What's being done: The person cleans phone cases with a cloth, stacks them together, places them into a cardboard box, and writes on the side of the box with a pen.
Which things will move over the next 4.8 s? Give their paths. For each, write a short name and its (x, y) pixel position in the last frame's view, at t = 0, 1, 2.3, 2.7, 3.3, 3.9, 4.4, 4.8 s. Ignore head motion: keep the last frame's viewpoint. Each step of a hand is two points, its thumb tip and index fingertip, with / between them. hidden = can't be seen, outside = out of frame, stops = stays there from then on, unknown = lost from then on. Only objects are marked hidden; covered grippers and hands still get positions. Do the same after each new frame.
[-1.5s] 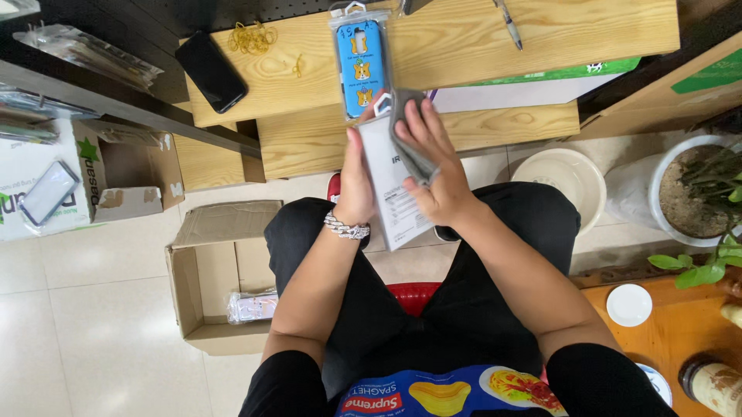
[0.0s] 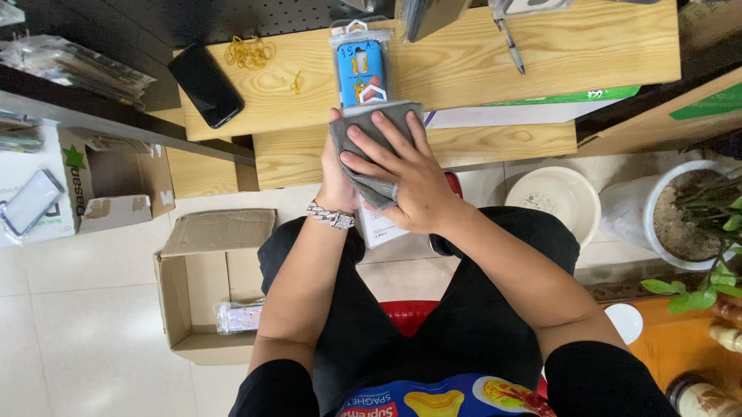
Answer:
boxed clear phone case with black trim: (376, 174) (300, 143) (297, 138) (317, 152) (388, 166) (341, 149) (383, 192) (349, 156)
gray cleaning cloth: (373, 148) (386, 188) (370, 203) (397, 169) (421, 152) (409, 151) (384, 165) (366, 214)
left hand: (333, 100)/(387, 90) (235, 118)/(273, 94) (219, 170)/(246, 114) (246, 203)/(235, 128) (359, 184)/(379, 117) (284, 155)/(304, 97) (354, 140)/(380, 101) (283, 119)/(327, 92)
right hand: (360, 209)/(339, 164) (388, 210)/(369, 189) (376, 224)/(374, 174) (404, 173)/(390, 139) (424, 157)/(408, 119) (430, 136)/(434, 169) (368, 226)/(350, 175) (361, 273)/(335, 238)

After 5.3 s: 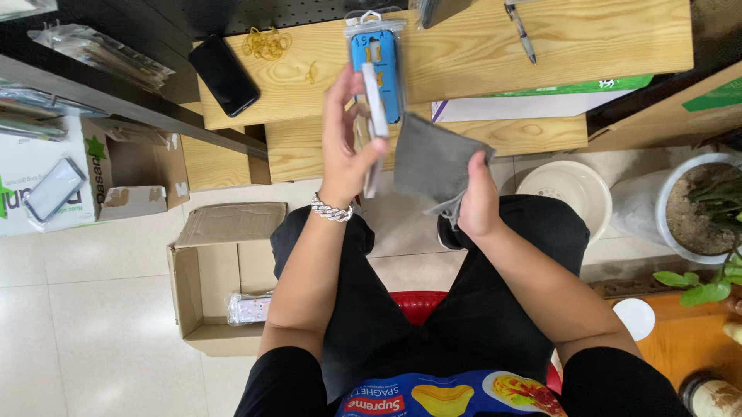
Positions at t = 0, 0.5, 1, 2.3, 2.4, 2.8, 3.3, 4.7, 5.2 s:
boxed clear phone case with black trim: (373, 125) (444, 159) (446, 165) (426, 146) (412, 133) (397, 125) (393, 124) (443, 143) (444, 156)
gray cleaning cloth: (436, 162) (475, 148) (478, 143) (472, 154) (467, 164) (460, 157) (438, 174) (483, 142) (483, 148)
left hand: (386, 144)/(350, 76) (463, 202)/(440, 117) (459, 210)/(449, 128) (454, 188)/(417, 105) (446, 172)/(396, 94) (431, 144)/(383, 103) (422, 136)/(374, 106) (439, 162)/(425, 117) (462, 202)/(443, 112)
right hand: (484, 159)/(456, 148) (488, 164)/(450, 108) (496, 154)/(455, 106) (490, 179)/(459, 127) (491, 180)/(459, 132) (474, 175)/(450, 127) (428, 204)/(425, 146) (513, 120)/(488, 102) (505, 165)/(472, 115)

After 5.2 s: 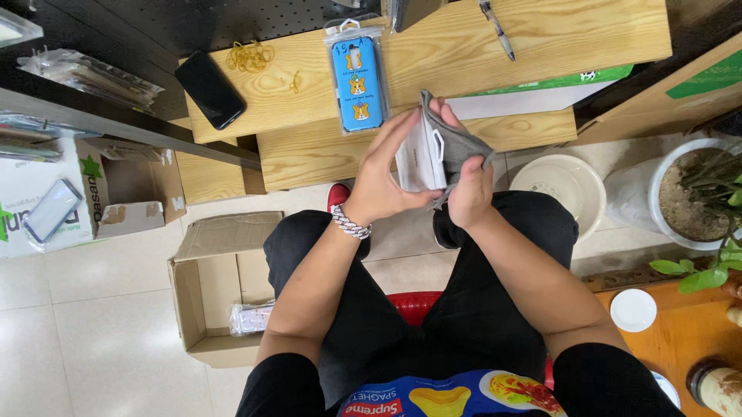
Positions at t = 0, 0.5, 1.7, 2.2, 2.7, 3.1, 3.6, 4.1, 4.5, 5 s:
boxed clear phone case with black trim: (422, 155) (370, 119) (321, 136) (323, 133) (326, 137) (333, 159) (338, 155) (358, 124) (349, 147) (375, 171)
gray cleaning cloth: (459, 145) (437, 190) (362, 215) (387, 188) (389, 174) (412, 164) (407, 228) (403, 201) (405, 172) (425, 208)
left hand: (444, 199)/(417, 112) (399, 156)/(347, 85) (255, 110)/(318, 76) (259, 122)/(310, 97) (272, 128)/(324, 102) (266, 126)/(353, 88) (270, 132)/(357, 88) (313, 105)/(332, 91) (334, 106)/(363, 90) (371, 136)/(425, 139)
right hand: (480, 160)/(446, 113) (467, 199)/(414, 164) (355, 261)/(335, 232) (379, 248)/(377, 197) (388, 214)/(382, 167) (427, 138)/(429, 144) (385, 222)/(378, 208) (384, 203)/(383, 184) (402, 189)/(421, 185) (401, 195)/(419, 187)

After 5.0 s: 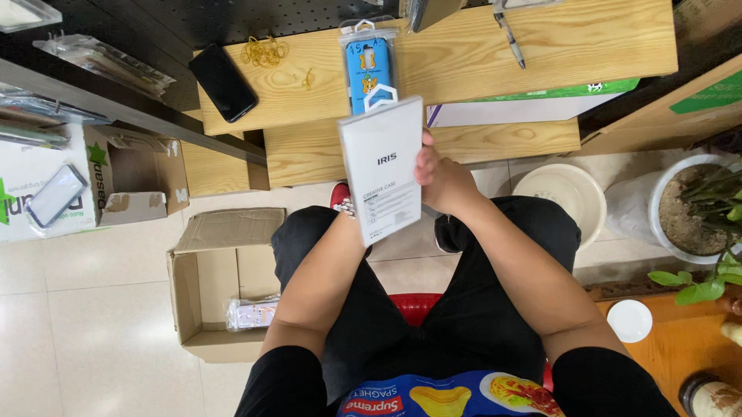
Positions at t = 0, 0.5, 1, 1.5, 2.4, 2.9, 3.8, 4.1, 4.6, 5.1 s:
boxed clear phone case with black trim: (385, 169) (414, 123) (419, 126) (396, 124) (358, 100) (361, 112) (408, 124) (395, 118) (354, 86) (370, 77)
gray cleaning cloth: (431, 208) (431, 200) (429, 198) (455, 129) (379, 177) (397, 209) (390, 199) (392, 196) stops
left hand: (383, 135)/(436, 140) (371, 117)/(377, 121) (382, 118)/(386, 112) (362, 114)/(368, 91) (313, 105)/(312, 74) (310, 111)/(323, 76) (361, 122)/(375, 102) (350, 114)/(362, 94) (320, 74)/(319, 61) (350, 59)/(336, 45)
right hand: (408, 194)/(425, 188) (411, 170)/(436, 172) (417, 163)/(436, 166) (465, 117)/(460, 121) (369, 232)/(357, 208) (388, 208)/(407, 209) (372, 196)/(386, 185) (382, 197)/(398, 196) (384, 204)/(410, 211) (387, 204)/(410, 209)

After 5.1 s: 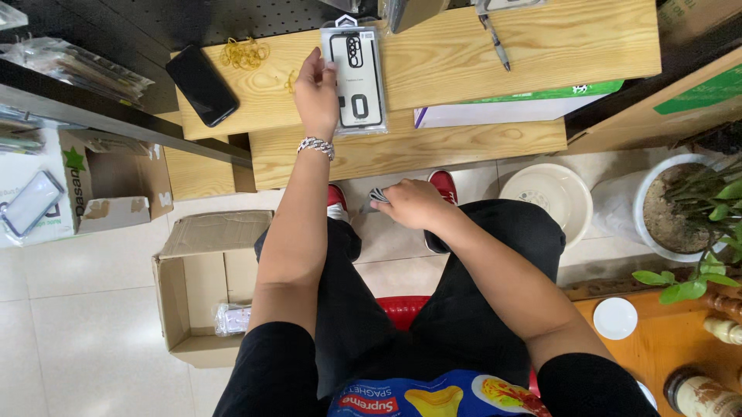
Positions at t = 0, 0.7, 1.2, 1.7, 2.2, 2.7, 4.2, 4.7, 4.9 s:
boxed clear phone case with black trim: (354, 79) (352, 75) (355, 75) (353, 75) (357, 80) (363, 100) (346, 101) (356, 103) (376, 100)
gray cleaning cloth: (378, 198) (584, 90) (563, 67) (560, 69) (553, 71) stops
stack of packaged phone cases with blue cartoon case: (379, 83) (379, 83) (379, 83) (379, 83) (361, 95) (359, 74) (361, 96) (379, 87) (379, 87)
left hand: (332, 61)/(318, 45) (367, 143)/(348, 80) (372, 145)/(351, 80) (371, 145)/(348, 80) (350, 100)/(329, 88) (348, 121)/(332, 83) (346, 104)/(357, 87) (347, 100)/(339, 86) (324, 88)/(331, 89)
right hand: (373, 209)/(397, 213) (640, 76)/(609, 88) (547, 88)/(583, 63) (574, 66)/(627, 70) (377, 100)/(382, 90) (385, 124)/(392, 89) (357, 170)/(367, 124) (390, 144)/(413, 90) (404, 134)/(404, 96)

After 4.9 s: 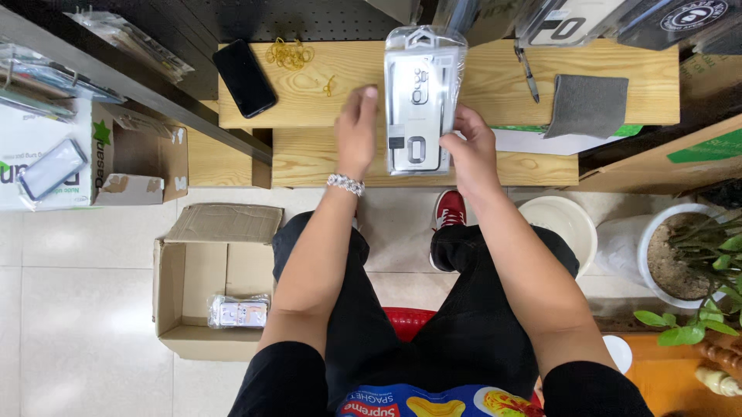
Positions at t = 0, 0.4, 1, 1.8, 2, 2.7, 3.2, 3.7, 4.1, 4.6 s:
boxed clear phone case with black trim: (420, 111) (428, 114) (427, 131) (453, 138) (458, 140) (460, 141) (442, 160) (424, 159) (391, 146) (427, 136)
stack of packaged phone cases with blue cartoon case: (429, 98) (400, 110) (397, 121) (424, 127) (426, 128) (426, 129) (404, 153) (395, 133) (391, 132) (427, 86)
yellow rubber band: (328, 86) (330, 84) (378, 121) (389, 136) (403, 132) (401, 146) (383, 141) (353, 125) (359, 124) (437, 130)
left hand: (374, 93)/(376, 95) (342, 88)/(315, 80) (370, 123)/(371, 121) (385, 135)/(386, 137) (398, 140)/(399, 143) (400, 152)/(403, 156) (375, 138)/(377, 138) (344, 97)/(342, 131) (351, 107)/(342, 141) (411, 141)/(369, 100)
right hand: (442, 147)/(447, 111) (450, 152)/(446, 129) (441, 165)/(429, 132) (451, 138)/(444, 124) (455, 141)/(447, 127) (453, 144)/(450, 124) (440, 177)/(437, 143) (425, 173)/(440, 147) (411, 161)/(414, 139) (426, 148)/(444, 112)

